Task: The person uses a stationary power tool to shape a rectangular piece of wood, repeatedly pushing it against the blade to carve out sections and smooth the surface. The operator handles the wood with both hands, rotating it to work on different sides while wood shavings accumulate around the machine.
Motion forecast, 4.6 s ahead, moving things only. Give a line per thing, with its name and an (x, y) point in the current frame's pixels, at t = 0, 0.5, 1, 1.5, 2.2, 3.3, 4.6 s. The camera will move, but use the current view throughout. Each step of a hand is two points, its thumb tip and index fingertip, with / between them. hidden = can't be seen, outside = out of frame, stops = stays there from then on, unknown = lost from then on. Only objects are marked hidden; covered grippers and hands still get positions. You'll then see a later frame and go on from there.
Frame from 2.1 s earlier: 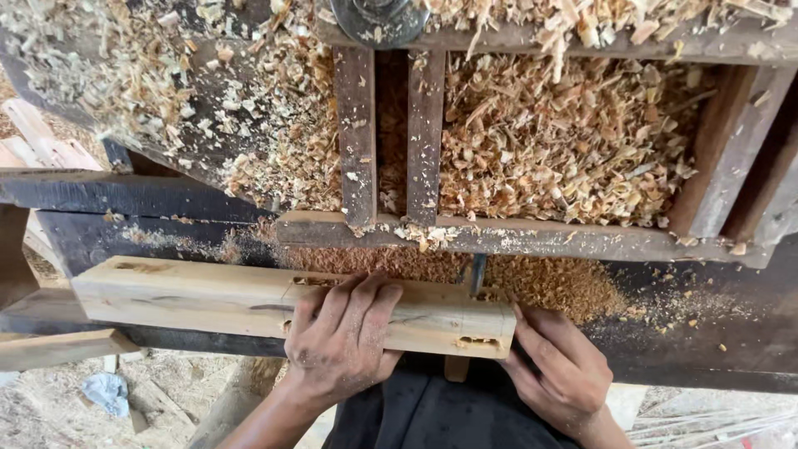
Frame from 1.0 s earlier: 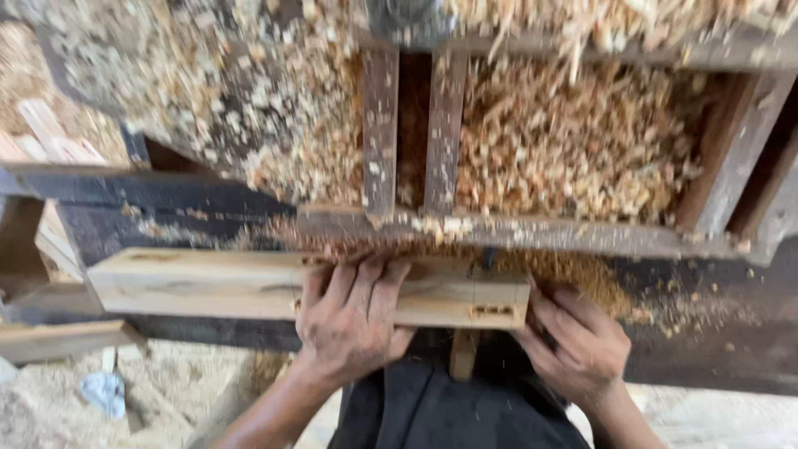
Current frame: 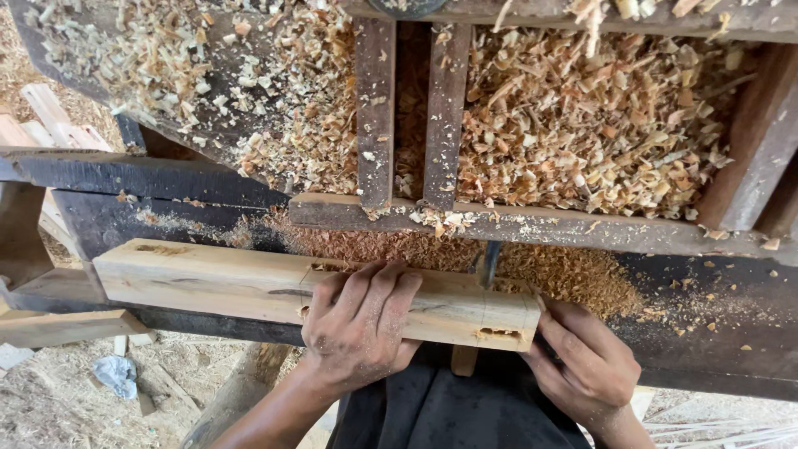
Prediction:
wooden beam with mortise slots on two faces: (315, 294) (318, 289) (313, 287) (302, 268) (290, 285) (316, 266) outside
left hand: (407, 318)/(408, 267) (407, 310)/(408, 257) (407, 307)/(408, 255) (393, 303)/(400, 249) (392, 310)/(389, 257) (411, 294)/(414, 237) outside
right hand: (521, 330)/(540, 302) (524, 322)/(544, 298) (524, 318)/(539, 285) (513, 317)/(532, 293) (498, 322)/(517, 297) (527, 296)/(548, 272) (390, 382)/(369, 366)

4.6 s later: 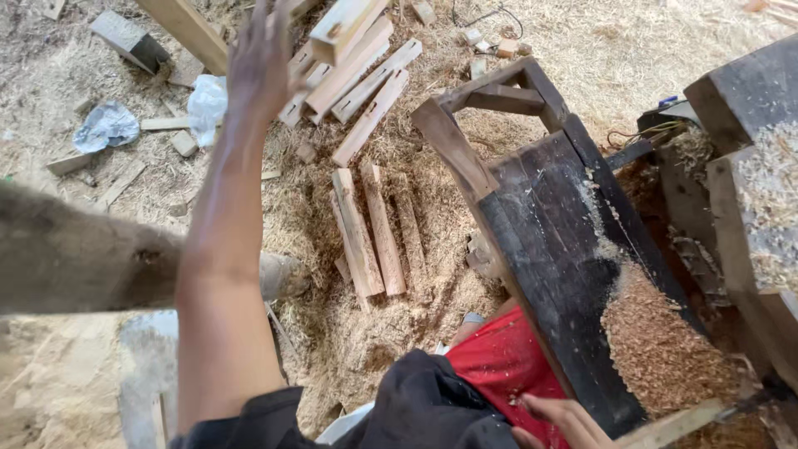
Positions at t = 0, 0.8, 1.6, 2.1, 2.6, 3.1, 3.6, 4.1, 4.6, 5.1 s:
pale wooden beam with pencil lines: (409, 232) (409, 226) (426, 227) (418, 250) (397, 282) (441, 334) (605, 429) outside outside outside
left hand: (330, 85)/outside (440, 278)/(417, 285) (461, 259)/(460, 270) (418, 283)/(443, 286) (302, 247)/(372, 215) (293, 223)/(330, 196) (505, 306)/(514, 255) (588, 382)/(598, 347) (590, 387)/(609, 355) (641, 430)/(634, 388)
right hand: (519, 421)/(533, 394) outside/(540, 442) (524, 441)/(522, 415) (464, 373)/(476, 346) (463, 383)/(473, 336) outside/(537, 403) outside outside outside outside

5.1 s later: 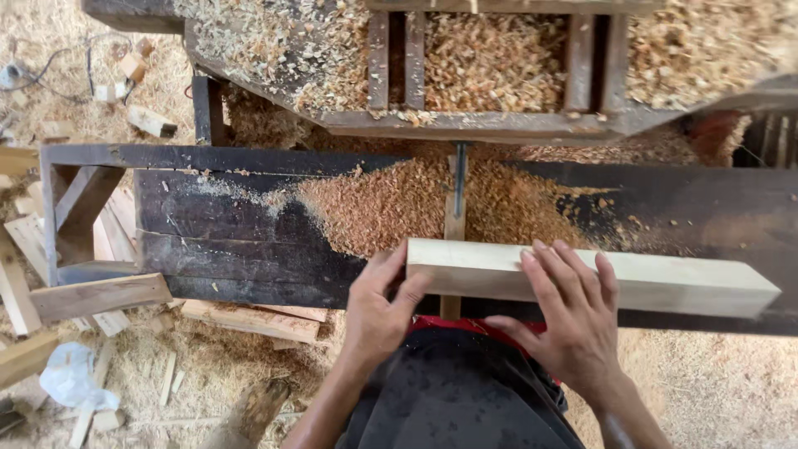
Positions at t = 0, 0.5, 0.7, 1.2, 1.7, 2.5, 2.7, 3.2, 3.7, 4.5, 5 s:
pale wooden beam with pencil lines: (591, 278) (583, 256) (581, 248) (580, 245) (579, 242) (590, 222) (590, 239) (582, 242) stops
left hand: (424, 277)/(407, 241) (442, 280)/(422, 247) (441, 275)/(420, 245) (439, 276)/(420, 247) (438, 267)/(419, 240) (439, 234)/(422, 211) (439, 257)/(423, 230) (443, 272)/(426, 242) (448, 262)/(431, 234) (445, 275)/(426, 245) (452, 268)/(434, 239)
right hand: (503, 319)/(544, 255) (516, 291)/(530, 249) (518, 283)/(531, 243) (513, 280)/(529, 241) (515, 274)/(529, 241) (523, 259)/(530, 213) (523, 268)/(527, 226) (527, 279)/(534, 242) (525, 276)/(540, 244) (532, 277)/(536, 243) (526, 282)/(542, 249)

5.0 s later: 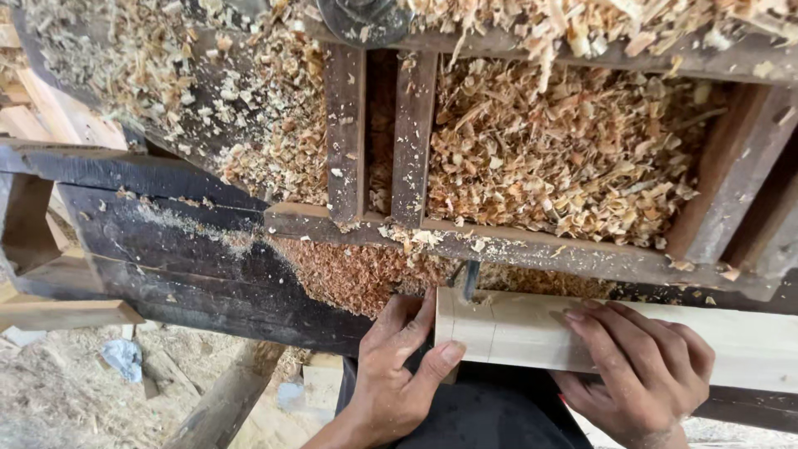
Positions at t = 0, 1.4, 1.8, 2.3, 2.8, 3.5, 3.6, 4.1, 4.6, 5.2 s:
pale wooden beam with pencil lines: (633, 337) (640, 340) (641, 338) (633, 332) (640, 325) (642, 343) (641, 361) (633, 360) (629, 352) (643, 333)
left hand: (456, 345)/(439, 291) (462, 350)/(443, 295) (470, 352)/(451, 299) (470, 346)/(451, 292) (472, 326)/(451, 268) (450, 332)/(433, 275) (449, 336)/(431, 279) (442, 342)/(424, 282) (446, 318)/(431, 260) (452, 328)/(437, 268)
right hand: (546, 349)/(577, 317) (569, 341)/(583, 308) (574, 346)/(588, 315) (572, 342)/(592, 311) (578, 323)/(600, 288) (540, 332)/(572, 300) (536, 338)/(569, 306) (532, 340)/(561, 314) (533, 333)/(567, 302) (554, 331)/(575, 293)

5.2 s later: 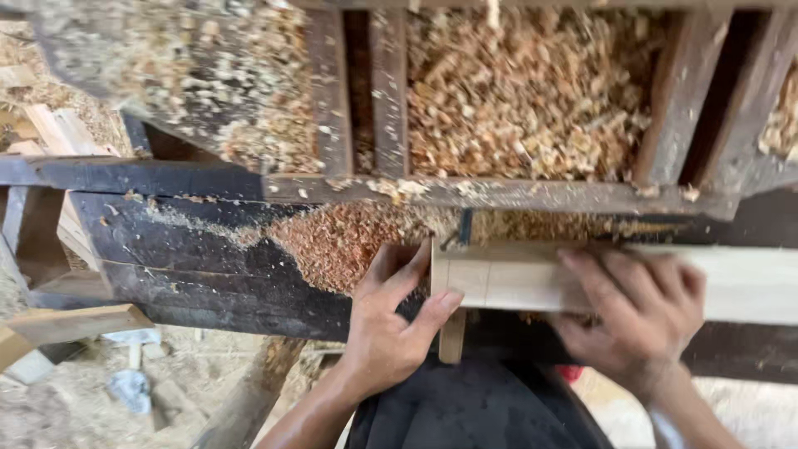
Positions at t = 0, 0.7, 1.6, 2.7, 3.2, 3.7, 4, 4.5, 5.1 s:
pale wooden beam with pencil lines: (633, 282) (612, 265) (490, 299) (488, 302) (491, 293) (496, 277) (497, 262) (494, 301) (498, 300)
left hand: (451, 296)/(432, 242) (438, 287)/(425, 242) (371, 338)/(324, 270) (355, 290)/(375, 252) (357, 282)/(375, 242) (358, 273)/(375, 224) (364, 276)/(371, 220) (364, 299)/(380, 254) (369, 290)/(384, 254)
right hand: (551, 298)/(566, 255) (551, 266)/(565, 213) (621, 339)/(644, 295) (554, 313)/(581, 285) (564, 309)/(595, 284) (554, 282)/(597, 251) (560, 284)/(589, 239) (564, 316)/(585, 282) (585, 318)/(592, 284)

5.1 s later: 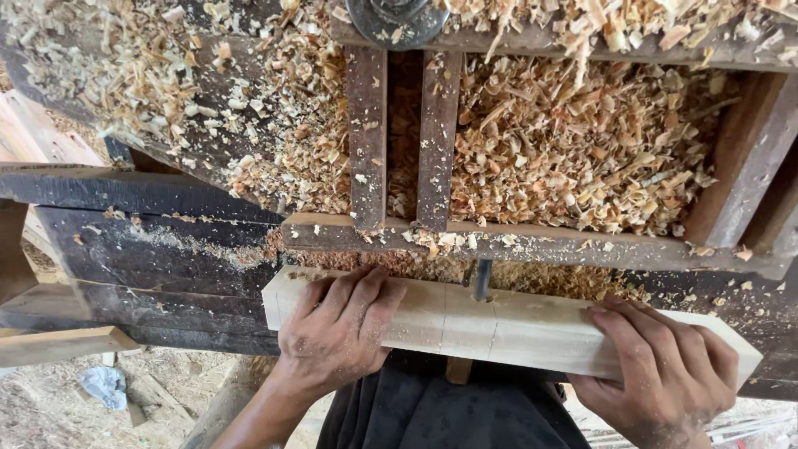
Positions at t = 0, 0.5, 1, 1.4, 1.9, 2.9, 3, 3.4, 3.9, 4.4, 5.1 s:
pale wooden beam with pencil lines: (509, 327) (518, 319) (525, 293) (517, 327) (525, 323) (521, 334) (529, 332) (535, 330) (544, 313) (534, 330) (545, 334)
left hand: (376, 315)/(393, 279) (376, 304)/(392, 270) (378, 303)/(390, 255) (377, 312)/(399, 278) (384, 314)/(400, 272) (385, 315)/(402, 282) (388, 319)/(406, 283) (394, 321)/(411, 281) (404, 296)/(407, 268) (403, 317)/(415, 279) (407, 320)/(423, 278)
right hand: (592, 342)/(602, 311) (592, 329)/(611, 296) (598, 315)/(614, 271) (592, 346)/(607, 313) (604, 339)/(618, 305) (607, 354)/(611, 317) (606, 352)/(616, 314) (613, 348)/(623, 309) (620, 328)/(640, 288) (611, 344)/(620, 305) (624, 354)/(635, 312)

